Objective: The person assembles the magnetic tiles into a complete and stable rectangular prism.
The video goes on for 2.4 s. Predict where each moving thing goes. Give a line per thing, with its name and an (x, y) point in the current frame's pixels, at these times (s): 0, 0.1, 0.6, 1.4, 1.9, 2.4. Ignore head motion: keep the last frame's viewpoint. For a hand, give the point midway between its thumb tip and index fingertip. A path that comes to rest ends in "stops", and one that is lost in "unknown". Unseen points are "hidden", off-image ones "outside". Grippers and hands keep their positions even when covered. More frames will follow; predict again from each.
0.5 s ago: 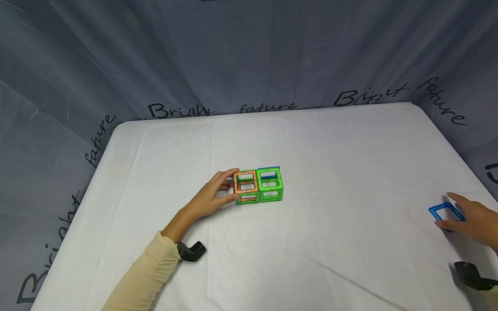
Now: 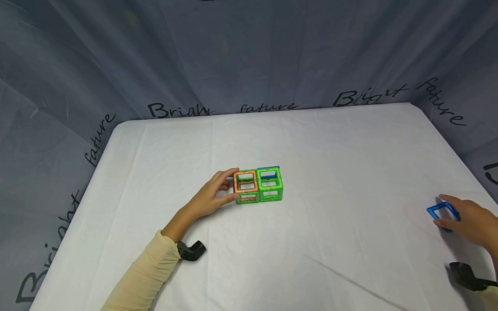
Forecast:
blue square magnetic tile: hidden hidden (427, 205) (401, 195) (384, 190) (360, 179)

